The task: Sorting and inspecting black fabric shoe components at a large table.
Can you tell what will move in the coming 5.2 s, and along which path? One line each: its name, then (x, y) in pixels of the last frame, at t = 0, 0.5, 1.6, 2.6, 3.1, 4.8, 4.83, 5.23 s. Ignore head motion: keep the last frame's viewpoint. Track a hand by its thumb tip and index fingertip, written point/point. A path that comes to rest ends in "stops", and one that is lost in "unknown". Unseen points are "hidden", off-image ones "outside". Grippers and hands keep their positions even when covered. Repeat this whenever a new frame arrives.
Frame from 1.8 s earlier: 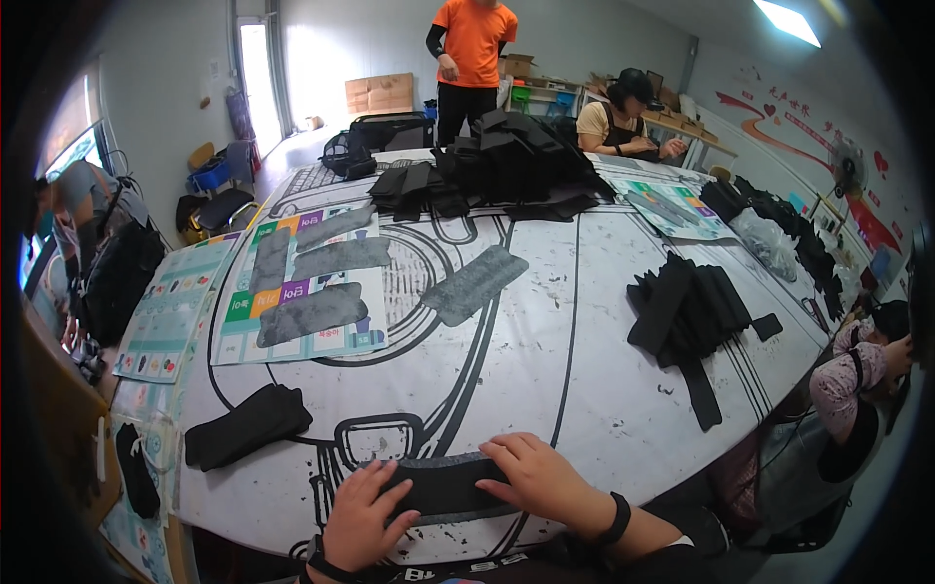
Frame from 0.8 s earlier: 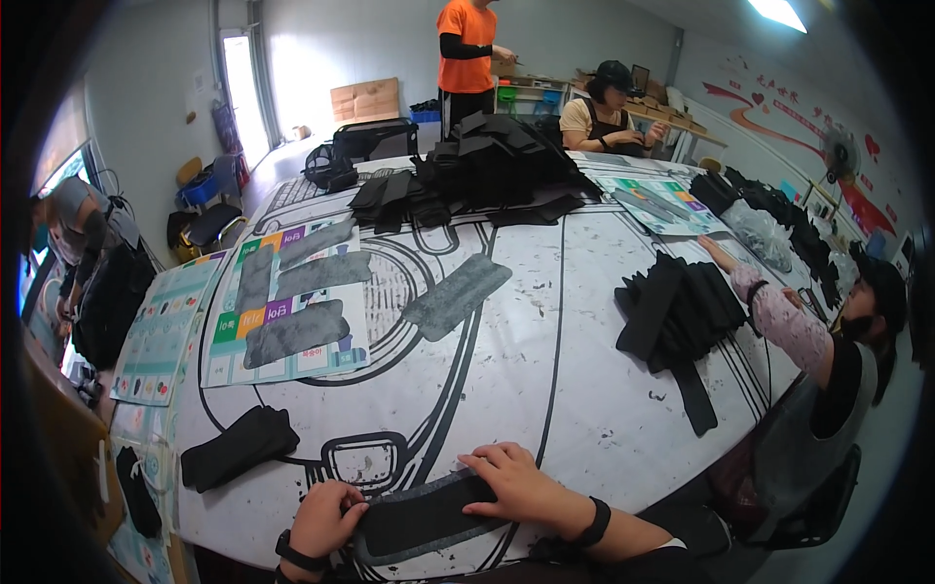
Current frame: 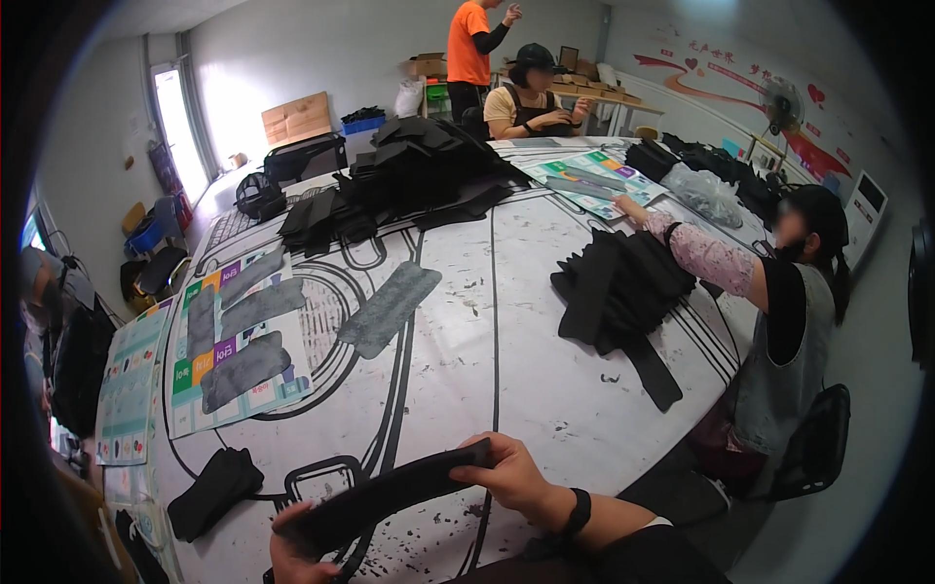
black fabric piece on grey backing: (387, 493) (376, 491) (362, 512) (394, 495) (447, 452) (458, 444) stops
left hand: (325, 552)/(314, 511) (330, 531)/(313, 510) (313, 551)/(287, 516) (217, 523)/(196, 468) (194, 541)/(166, 480) (187, 545)/(166, 498) (188, 546)/(166, 498) (189, 547)/(160, 490)
right hand: (453, 475)/(454, 454) (447, 487)/(434, 468) (448, 490)/(440, 462) (491, 485)/(492, 477) (516, 458)/(514, 443) (516, 446)/(515, 439) stops

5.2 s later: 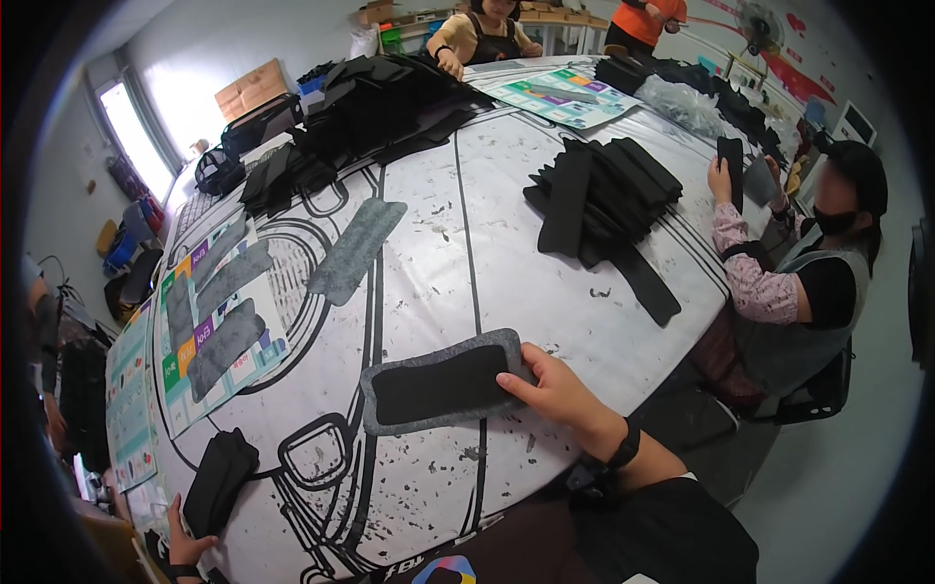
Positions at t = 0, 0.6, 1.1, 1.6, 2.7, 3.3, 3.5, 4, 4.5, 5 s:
left hand: (213, 547)/(175, 496) (190, 539)/(150, 481) (194, 463)/(160, 403) (310, 420)/(297, 389) (318, 417)/(312, 391) (324, 429)/(321, 396) (328, 433)/(320, 398) (337, 422)/(331, 411) (336, 417)/(332, 410) (332, 419)/(325, 414)
right hand: (501, 377)/(500, 363) (550, 296)/(570, 227) (569, 196)/(592, 152) (554, 202)/(564, 160) (492, 304)/(485, 290) (497, 307)/(488, 292) (495, 306)/(487, 291) (495, 302)/(488, 287) (619, 196)/(557, 262) (575, 192)/(542, 260)

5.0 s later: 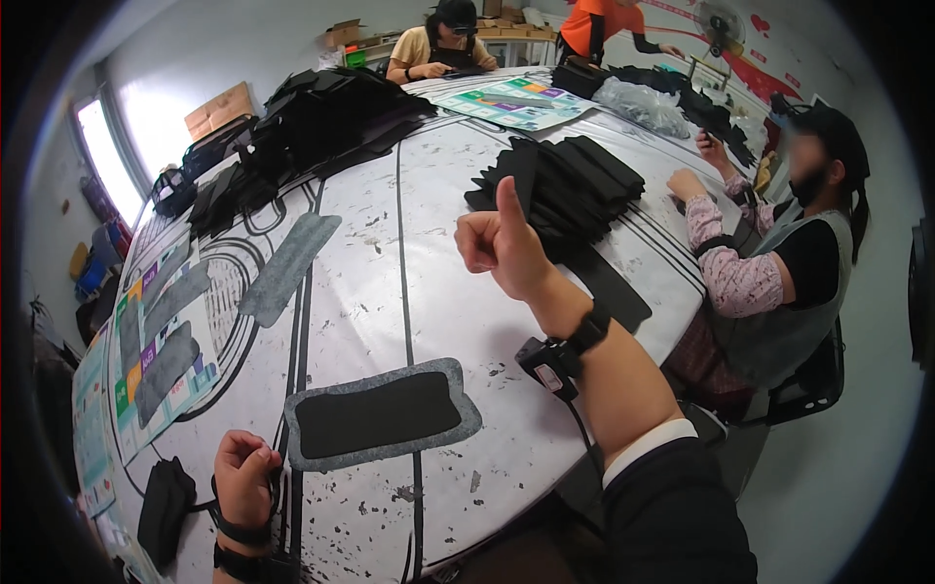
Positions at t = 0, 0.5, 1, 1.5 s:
right hand: (508, 178)/(478, 263) (504, 178)/(474, 262) (711, 84)/(759, 92) (670, 38)/(766, 42)

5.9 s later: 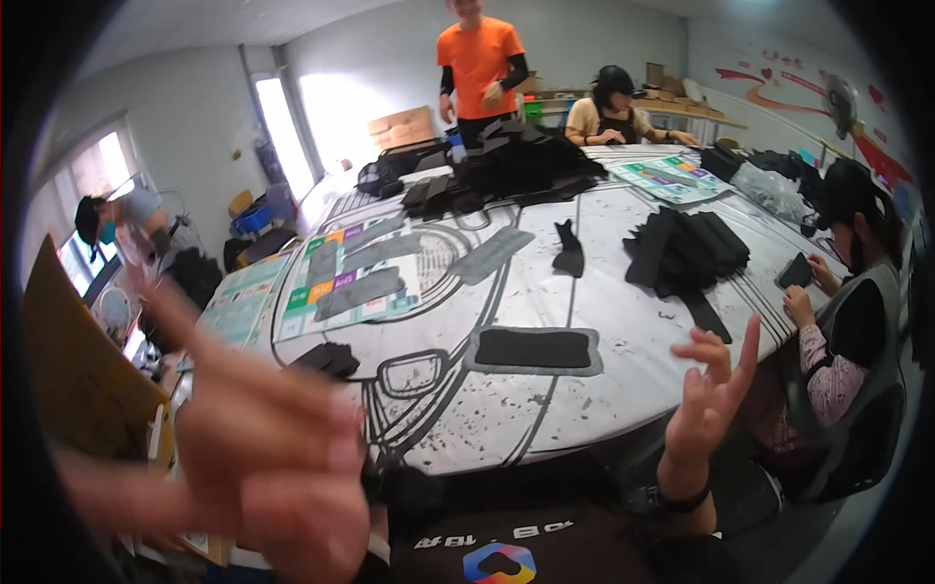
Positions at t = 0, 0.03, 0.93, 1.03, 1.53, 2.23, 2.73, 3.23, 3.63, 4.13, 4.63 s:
curved black fabric piece: (568, 250) (568, 250) (568, 250) (568, 250) (568, 250) (568, 250) (568, 250) (525, 220) (482, 193) (447, 281) (488, 257)
left hand: (302, 549)/(104, 389) (319, 558)/(133, 447) (679, 493)/(694, 495) (674, 473)/(703, 435) (675, 430)/(640, 441) (619, 261)/(628, 219) (433, 343)/(440, 332) (441, 351)/(447, 337) (446, 348)/(444, 323) (446, 311)/(442, 287) (466, 243)/(469, 219)
right hand: (696, 381)/(754, 320) (692, 382)/(749, 322) (792, 309)/(782, 292) (792, 317)/(784, 295) (786, 315)/(800, 286) (662, 320)/(662, 294) (641, 304)/(638, 296) (570, 270)/(587, 256) (572, 254)/(576, 235) (500, 329)/(485, 320) (523, 254)/(523, 222)

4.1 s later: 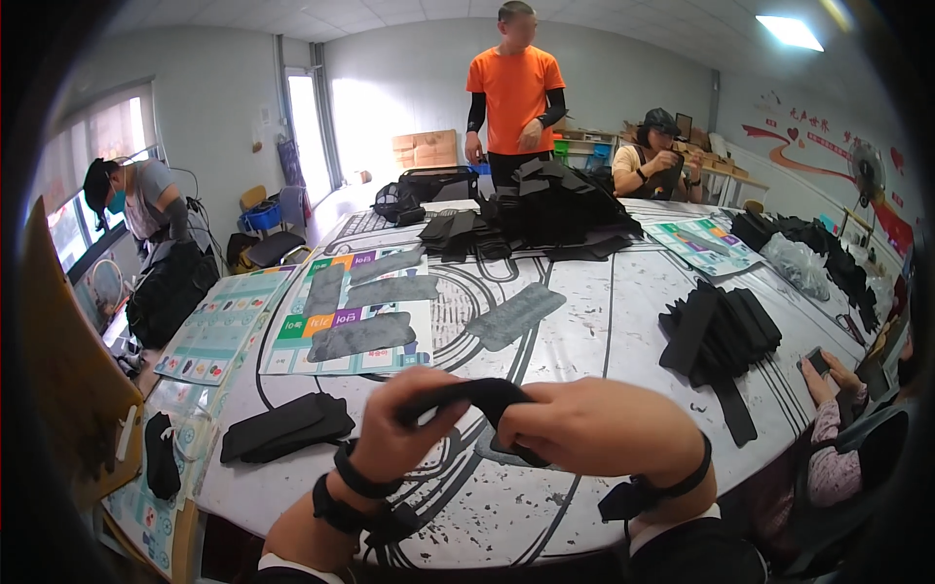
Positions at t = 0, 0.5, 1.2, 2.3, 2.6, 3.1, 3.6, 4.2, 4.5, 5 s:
curved black fabric piece: (475, 394) (540, 344) (549, 374) (526, 299) (540, 311) (557, 384) (542, 406) (493, 319) (522, 300) (516, 289)
left hand: (462, 414)/(461, 385) (513, 352)/(521, 315) (511, 357)/(502, 335) (442, 291)/(452, 268) (447, 315)/(460, 298) (494, 355)/(516, 334) (498, 380)/(498, 321) (446, 296)/(441, 279) (459, 299)/(448, 289) (453, 284)/(449, 277)
right hand: (532, 450)/(515, 438) (580, 364)/(588, 323) (571, 367)/(571, 349) (624, 277)/(626, 263) (569, 311)/(575, 280) (527, 366)/(528, 342) (532, 376)/(514, 360) (553, 340)/(560, 311) (611, 274)/(614, 256) (601, 270)/(596, 253)

